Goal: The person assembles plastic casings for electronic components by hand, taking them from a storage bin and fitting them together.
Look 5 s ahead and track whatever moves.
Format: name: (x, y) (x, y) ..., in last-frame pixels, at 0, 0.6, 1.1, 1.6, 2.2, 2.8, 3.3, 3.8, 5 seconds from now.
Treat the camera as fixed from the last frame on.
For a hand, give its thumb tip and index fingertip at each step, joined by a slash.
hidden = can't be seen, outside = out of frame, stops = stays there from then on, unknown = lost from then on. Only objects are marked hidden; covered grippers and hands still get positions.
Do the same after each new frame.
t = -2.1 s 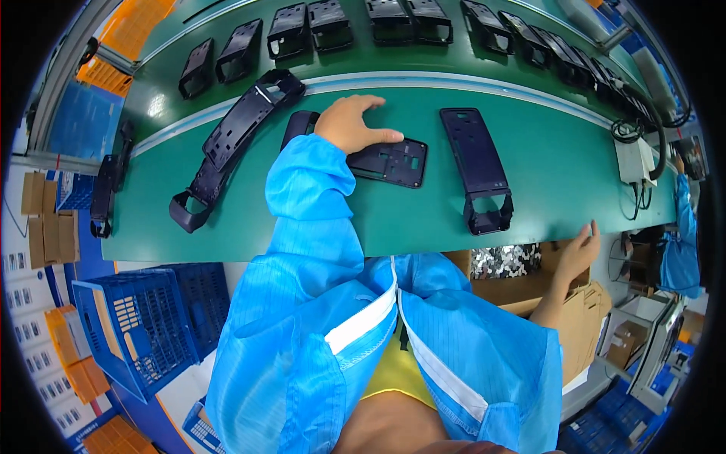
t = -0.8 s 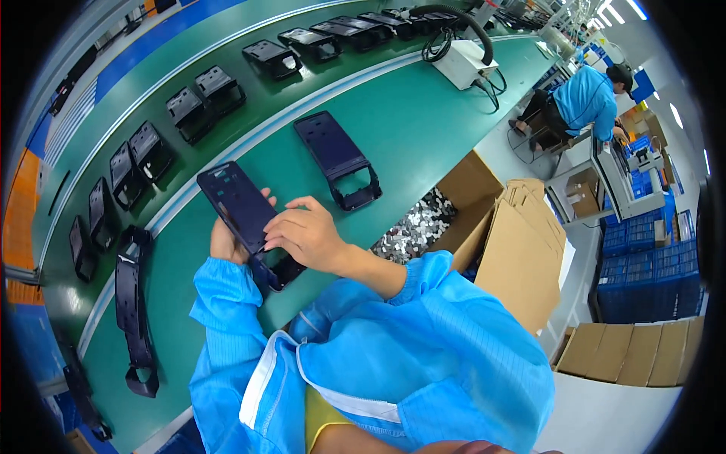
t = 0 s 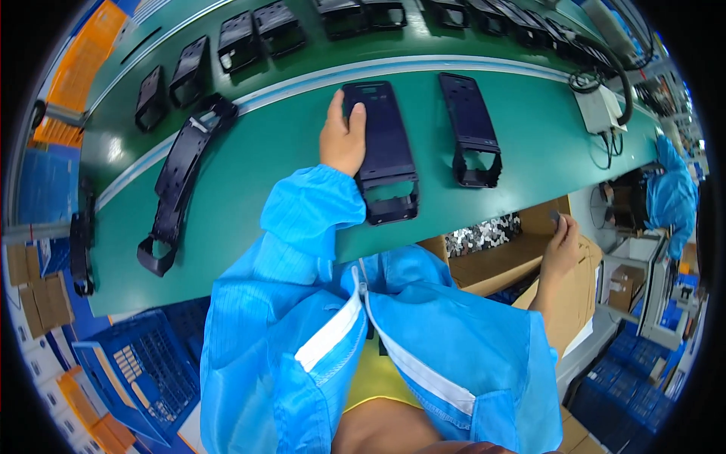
dark plastic casing: (471, 127) (471, 127) (471, 127) (471, 127) (471, 127) (471, 127) (471, 127) (471, 127) (501, 122)
dark plastic casing: (382, 148) (413, 139) (475, 124) (469, 129) stops
dark plastic casing: (193, 142) (193, 142) (190, 152) (389, 142) (399, 149) (394, 157) stops
dark plastic casing: (167, 221) (167, 221) (167, 221) (167, 221) (167, 221) (167, 221) (189, 193) (279, 180) (284, 186)
left hand: (359, 107)/(337, 94) (399, 117)/(383, 91) (227, 130)/(200, 112) (384, 157)/(399, 160) (400, 195)/(402, 122) (277, 159)/(252, 112) (208, 191)/(195, 180) (304, 139)/(308, 131) (384, 209)/(352, 175)
right hand: (561, 218)/(563, 215) (441, 176)/(437, 153) (496, 161)/(501, 144) (432, 173)/(438, 150) (424, 160)/(425, 162) (552, 224)/(556, 220) (477, 189)/(476, 177) (310, 197)/(313, 181) (486, 161)/(504, 140)

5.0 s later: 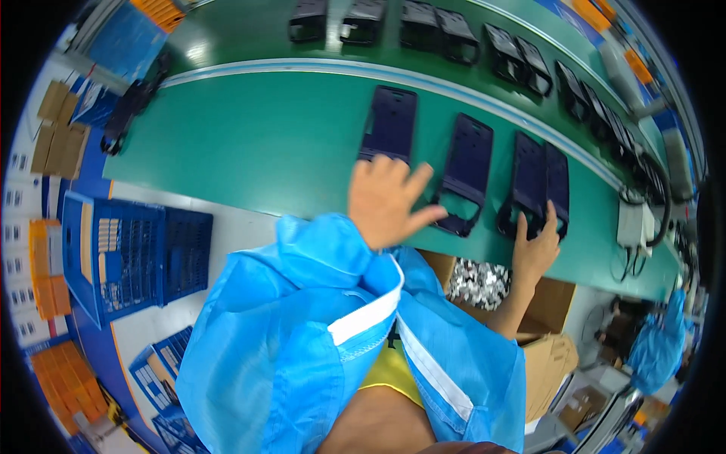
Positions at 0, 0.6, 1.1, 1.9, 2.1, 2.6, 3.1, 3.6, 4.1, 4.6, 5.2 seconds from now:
dark plastic casing: (556, 187) (549, 191) (538, 187) outside outside (245, 9) (255, 20) stops
dark plastic casing: (525, 182) (523, 189) (502, 182) (317, 12) (230, 6) (222, 31) (228, 31) stops
dark plastic casing: (465, 170) (422, 115) (284, 12) (313, 16) stops
dark plastic casing: (389, 134) (344, 92) (243, 25) (280, 22) stops
dark plastic casing: (123, 115) (123, 115) (123, 115) (123, 115) (123, 115) (123, 115) (123, 115) (123, 115) (129, 108) (126, 111) (165, 99)
left hand: (434, 210)/(423, 168) (369, 130)/(366, 123) (268, 27)/(263, 31) (257, 76)/(242, 68) (266, 82)/(251, 73) (272, 78)/(259, 70) (272, 77)/(260, 69) (258, 75)/(249, 68) (116, 112)/(109, 118) (118, 121)/(104, 126) (168, 98)/(158, 85)
right hand: (528, 217)/(550, 207) (530, 229)/(539, 211) (516, 229)/(523, 210) (364, 20)/(350, 2) (254, 3)/outside (227, 29)/(234, 25) (226, 51)/(222, 37) (336, 186)/(319, 164) (327, 193)/(316, 179) (324, 197)/(316, 186) (311, 194)/(296, 174)

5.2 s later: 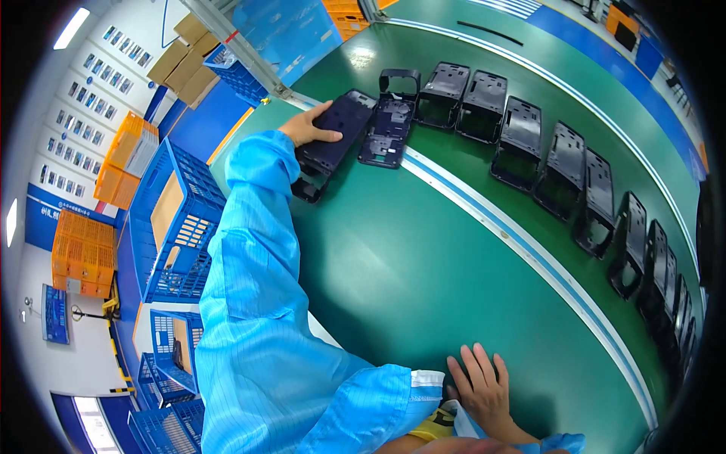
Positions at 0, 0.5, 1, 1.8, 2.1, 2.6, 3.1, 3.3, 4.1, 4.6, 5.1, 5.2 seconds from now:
dark plastic casing: (389, 119) (389, 119) (396, 102) (382, 84) (447, 151) (525, 404) (536, 407) (540, 418) (548, 418) (549, 421) (532, 438) (532, 438)
dark plastic casing: (335, 136) (330, 199) (303, 190) (303, 190) (303, 190) (303, 190) (303, 190) (303, 190) (299, 203) (365, 215) (503, 385) (508, 391)
left hand: (339, 137)/(328, 103) (348, 192)/(333, 142) (404, 139)/(397, 128) (364, 101)/(361, 102) (381, 133)/(384, 124) (566, 364)/(562, 357) (501, 453)/(558, 416) (502, 449)/(555, 415) (379, 225)/(359, 203) (334, 244)/(326, 237) (455, 383)/(480, 377) (455, 383)/(483, 380)
right hand: (455, 385)/(455, 362) (448, 374)/(449, 348) (444, 359)/(447, 336) (441, 341)/(442, 323) (459, 359)/(460, 345) (500, 433)/(506, 429) (529, 438)/(531, 437) outside outside (522, 452)/(527, 447) (498, 396)/(505, 392) (501, 396)/(506, 396)

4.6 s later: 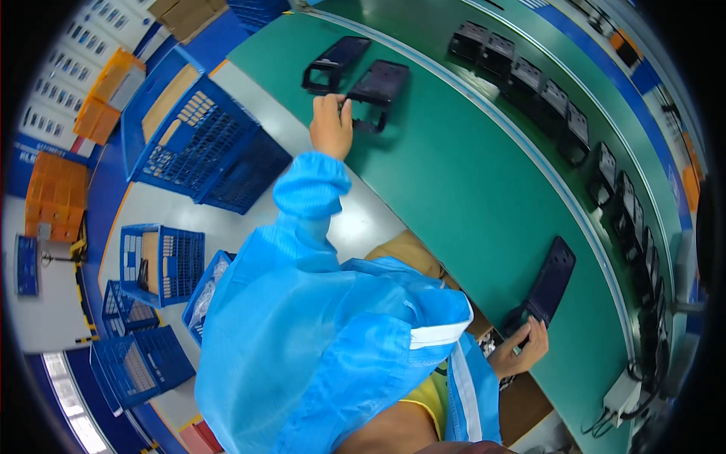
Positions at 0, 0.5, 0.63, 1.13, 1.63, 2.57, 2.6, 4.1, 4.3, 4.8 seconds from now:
dark plastic casing: (547, 286) (542, 278) (542, 278) (542, 278) (542, 278) (542, 278) (542, 278) (526, 250) (527, 249) (524, 257)
dark plastic casing: (374, 91) (504, 220) (509, 226) (498, 221) (498, 221) (498, 221) (498, 221) (436, 98) (438, 25) (459, 44)
dark plastic casing: (337, 62) (337, 62) (337, 62) (337, 62) (360, 69) (418, 134) (418, 136) (395, 79) (398, 10) (429, 28)
left hand: (348, 105)/(341, 101) (453, 239)/(479, 224) (453, 241)/(481, 229) (359, 91)/(339, 68) (361, 100)/(334, 66) (404, 173)/(386, 128) (404, 173)/(387, 129) (393, 106)/(391, 101) (404, 30)/(399, 28) (438, 43)/(433, 43)
right hand: (528, 323)/(531, 317) (497, 246)/(503, 242) (501, 246)/(505, 246) (539, 415)/(541, 412) (563, 376)/(566, 373) (542, 407)/(538, 407) (536, 410)/(532, 412) (517, 293)/(529, 280) (514, 299)/(527, 285) (510, 307)/(525, 294)

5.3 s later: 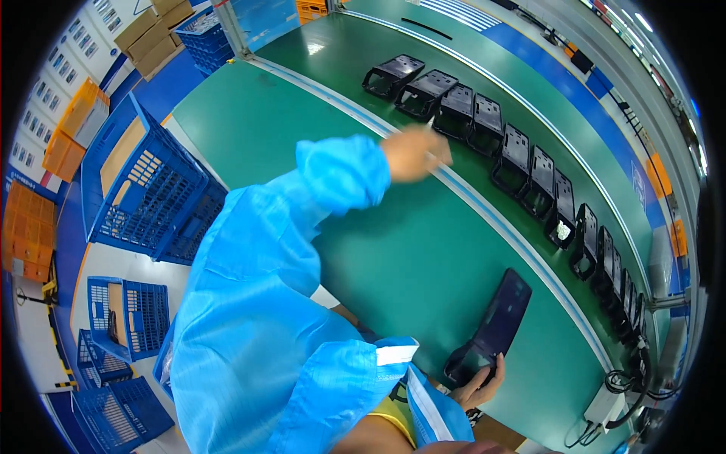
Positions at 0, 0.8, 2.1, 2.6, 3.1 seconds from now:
dark plastic casing: (495, 325) (324, 45) (354, 60) stops
left hand: (444, 163)/(442, 149) (333, 56)/(322, 52) (407, 103)/(421, 93) (401, 95)/(413, 88) (458, 153)/(463, 129)
right hand: (487, 365)/(500, 352) (439, 352)/(447, 342) (430, 352)/(435, 343) (428, 344)/(430, 338) (425, 339)/(428, 331)

